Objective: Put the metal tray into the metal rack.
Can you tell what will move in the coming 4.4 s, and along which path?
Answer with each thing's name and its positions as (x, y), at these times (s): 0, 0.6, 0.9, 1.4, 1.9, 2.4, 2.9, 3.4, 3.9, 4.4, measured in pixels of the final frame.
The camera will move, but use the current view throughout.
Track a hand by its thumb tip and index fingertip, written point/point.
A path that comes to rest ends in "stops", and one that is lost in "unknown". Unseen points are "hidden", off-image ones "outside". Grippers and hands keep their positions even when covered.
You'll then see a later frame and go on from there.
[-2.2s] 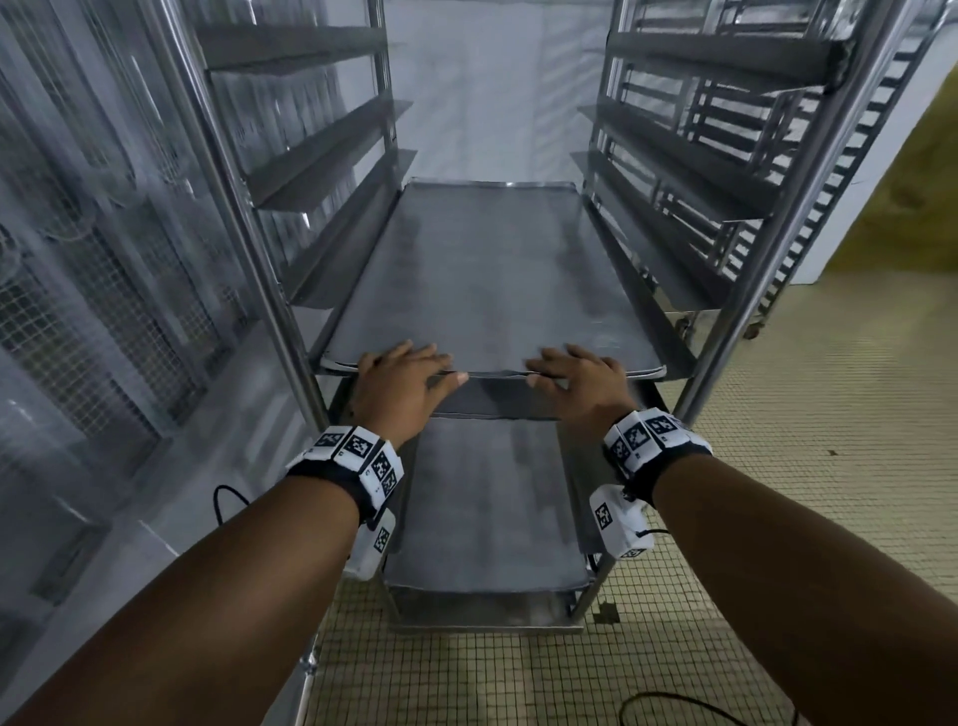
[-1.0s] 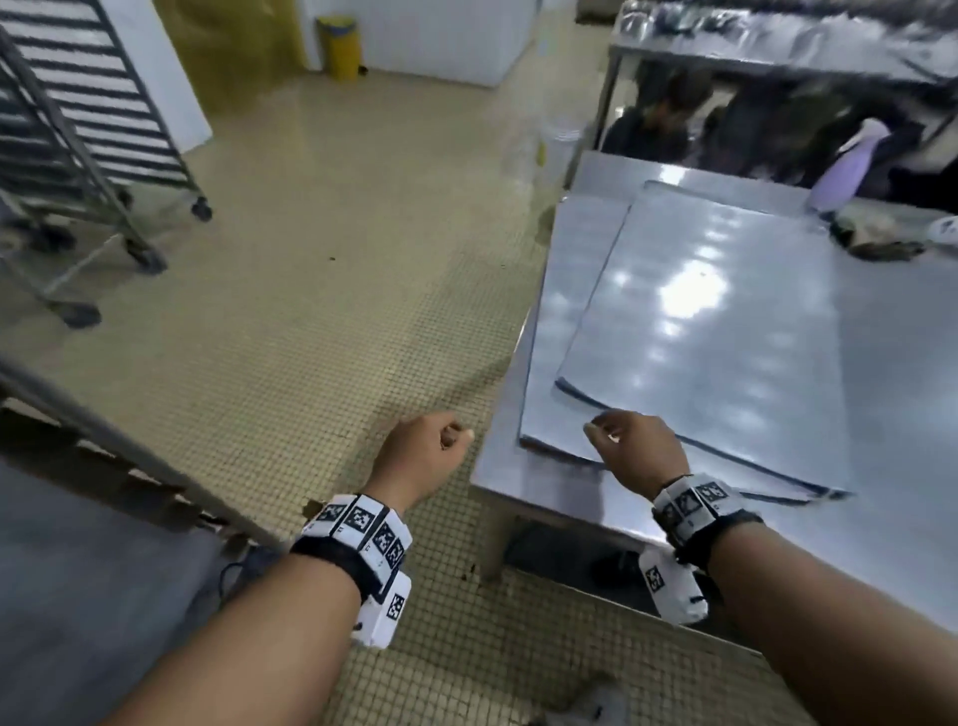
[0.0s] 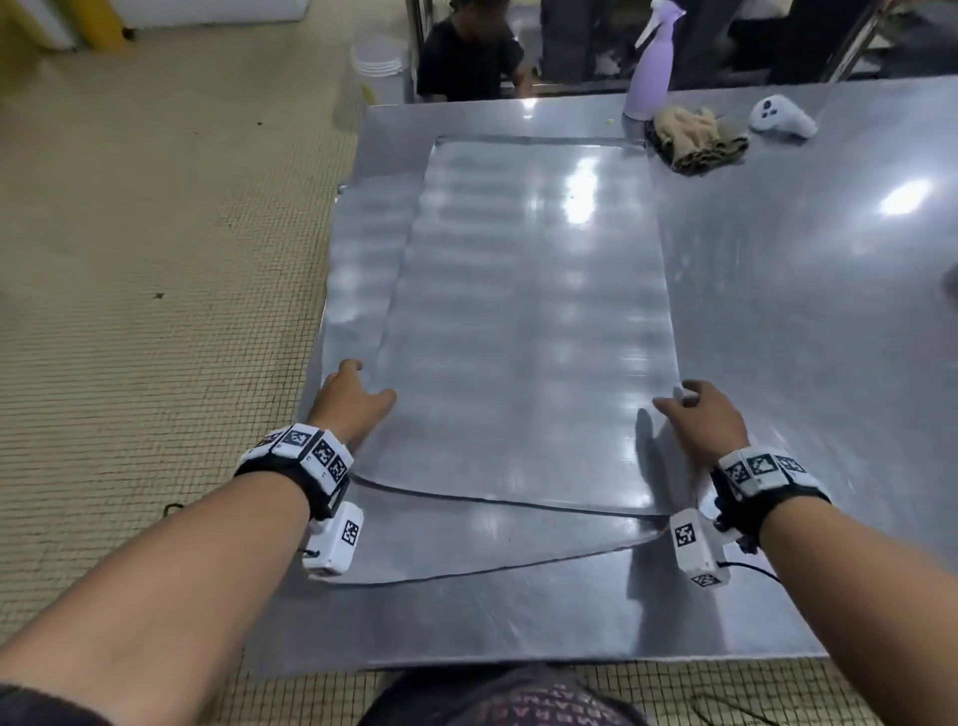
flat metal baking tray: (527, 314) (528, 316) (522, 328) (457, 297) (466, 315) (468, 313) (538, 297) (561, 294) (543, 322) (557, 338)
flat metal baking tray: (362, 277) (362, 277) (362, 277) (362, 277) (362, 277) (502, 544) (552, 507) (566, 496) (572, 511) (592, 537)
left hand: (394, 389)/(359, 362) (424, 343)/(395, 341) (416, 359)/(373, 355) (351, 369)/(316, 366) (354, 373)/(335, 371) (346, 391)/(337, 408) (445, 368)/(427, 387) (523, 504)/(475, 473) (486, 549)/(469, 540) (521, 583)/(483, 571)
right hand: (656, 400)/(681, 385) (642, 368)/(670, 358) (630, 369)/(668, 355) (574, 328)/(599, 307) (583, 340)/(601, 333) (624, 372)/(629, 376) (691, 419)/(708, 404) (665, 513)/(669, 459) (702, 523)/(697, 508) (716, 549)/(732, 540)

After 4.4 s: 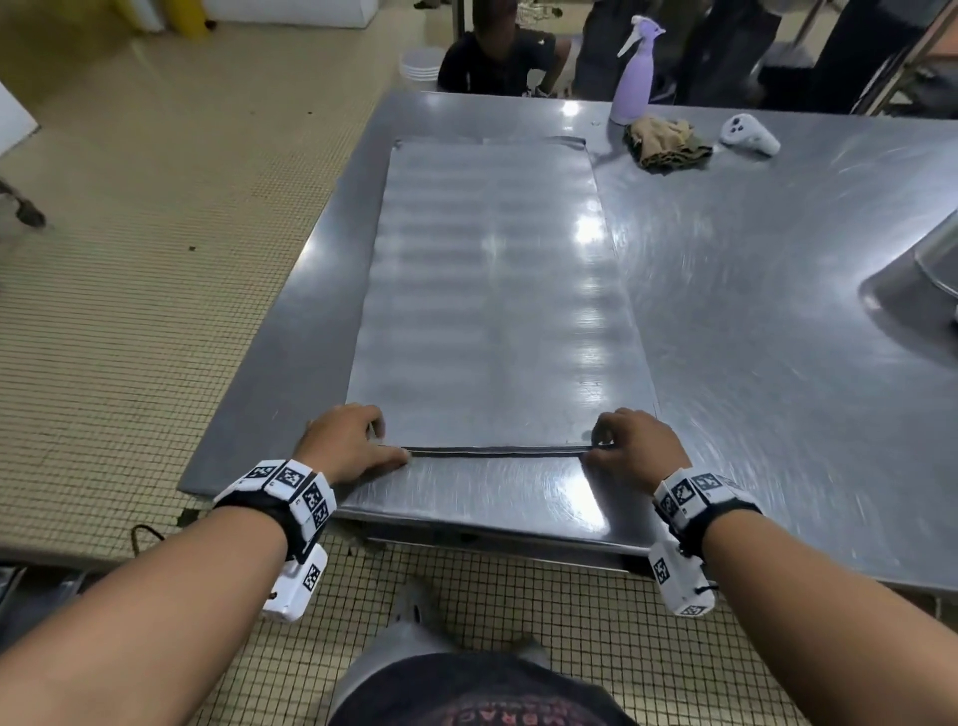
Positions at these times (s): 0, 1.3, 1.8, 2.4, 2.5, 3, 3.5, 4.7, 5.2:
flat metal baking tray: (497, 284) (475, 349) (447, 415) (452, 423) (452, 423) (452, 433) (441, 478) (417, 496) (380, 375)
flat metal baking tray: (494, 452) hidden (406, 660) (407, 682) (407, 683) (402, 704) outside outside (382, 631)
left hand: (407, 452)/(379, 438) (344, 500)/(307, 459) (289, 601)/(276, 529) (310, 539)/(289, 513) (311, 540)/(292, 515) (290, 528)/(293, 517) (278, 582)/(273, 529) (251, 531)/(246, 513) (207, 456)/(195, 434)
right hand: (580, 453)/(594, 447) (597, 545)/(644, 516) (557, 679)/(610, 589) (577, 598)/(606, 590) (581, 595)/(602, 597) (601, 597)/(612, 583) (591, 673)/(616, 625) (568, 659)/(602, 647) (571, 503)/(595, 494)

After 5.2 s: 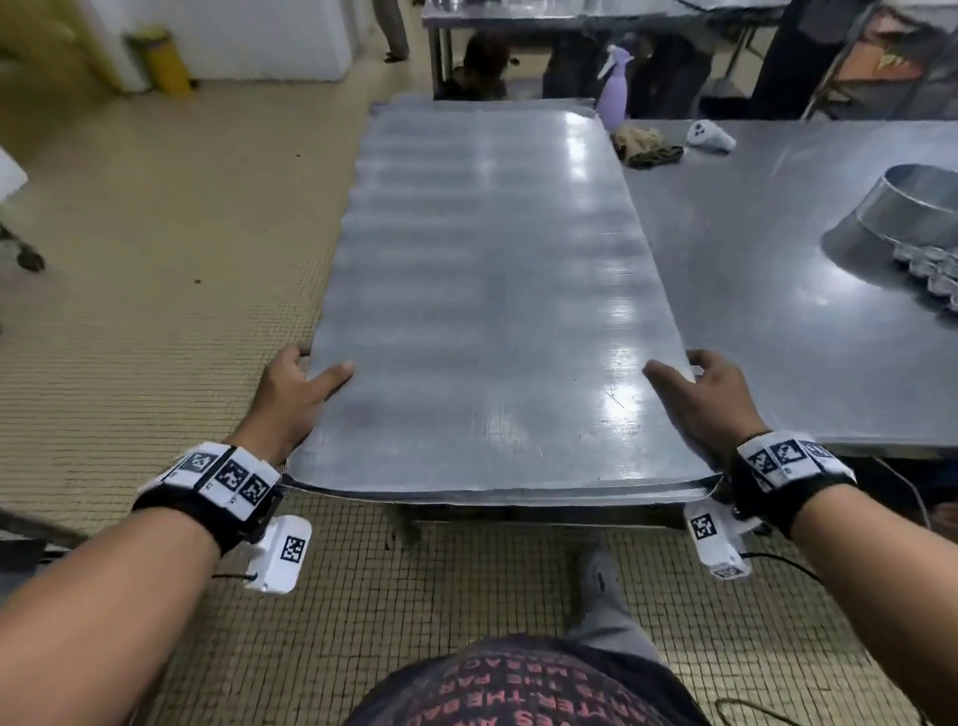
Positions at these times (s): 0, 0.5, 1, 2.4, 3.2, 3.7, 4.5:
flat metal baking tray: (491, 284) (389, 29) outside outside hidden hidden hidden
flat metal baking tray: (501, 498) (493, 298) (364, 322) outside hidden hidden hidden
left hand: (351, 364)/(334, 352) (238, 191)/(183, 195) unknown
right hand: (647, 366)/(659, 367) (582, 103)/(583, 111) outside/(347, 4) outside/(73, 362) outside outside outside

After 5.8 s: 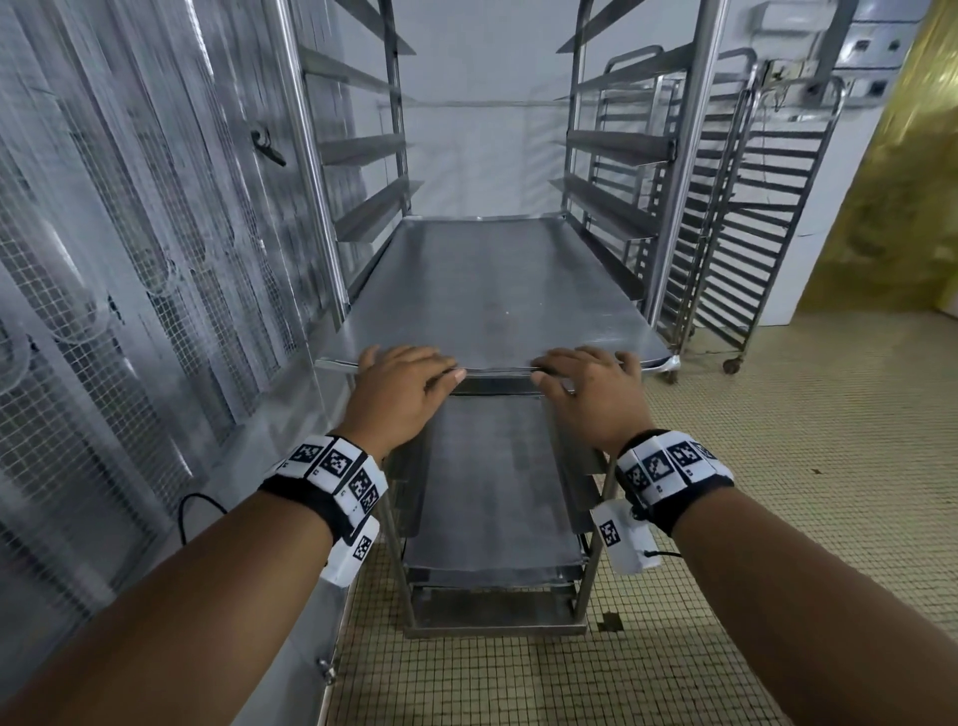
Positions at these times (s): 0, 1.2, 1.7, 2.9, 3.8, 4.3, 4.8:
flat metal baking tray: (491, 287) (484, 256) (487, 255) (491, 246) stops
tall wheeled metal rack: (491, 307) (491, 307) (491, 307) (471, 189) (506, 151) (524, 152) (525, 150)
left hand: (458, 373)/(455, 365) (460, 293)/(456, 294) (463, 310)/(452, 280) (328, 112)/(284, 118) (332, 141)/(321, 164) (353, 138)/(338, 162) (374, 139)/(360, 160)
right hand: (539, 371)/(533, 362) (514, 292)/(515, 293) (519, 307)/(518, 284) (664, 122)/(692, 149) (669, 163)/(679, 185) stops

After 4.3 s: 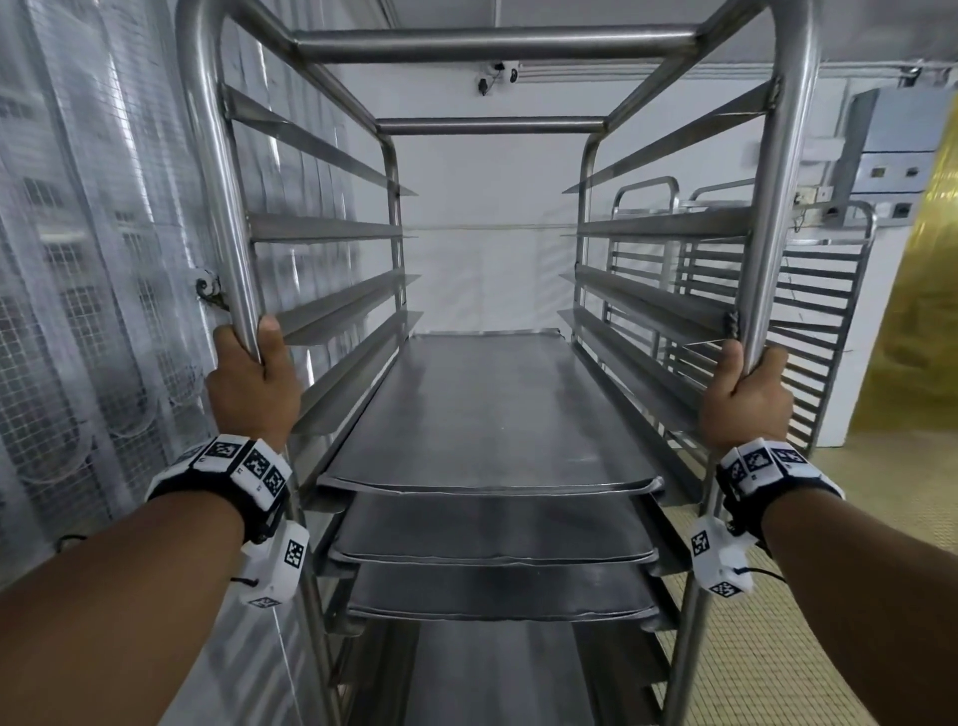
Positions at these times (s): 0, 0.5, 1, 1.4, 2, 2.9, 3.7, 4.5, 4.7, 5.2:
tall wheeled metal rack: (491, 412) (502, 393) (485, 363) (464, 341) (459, 319) (444, 295) (455, 286) (458, 281) stops
left hand: (260, 318)/(249, 342) (303, 311)/(290, 333) (331, 295)/(319, 312) (335, 283)/(326, 298) (349, 282)/(341, 293) (368, 270)/(362, 279) (388, 265)/(383, 273) (399, 263)/(394, 272) stops
right hand: (741, 342)/(754, 369) (734, 334)/(748, 355) (666, 311)/(680, 328) (613, 299)/(626, 314) (556, 281)/(570, 294) (521, 277)/(529, 286) (517, 271)/(527, 278) (515, 267)/(522, 275) stops

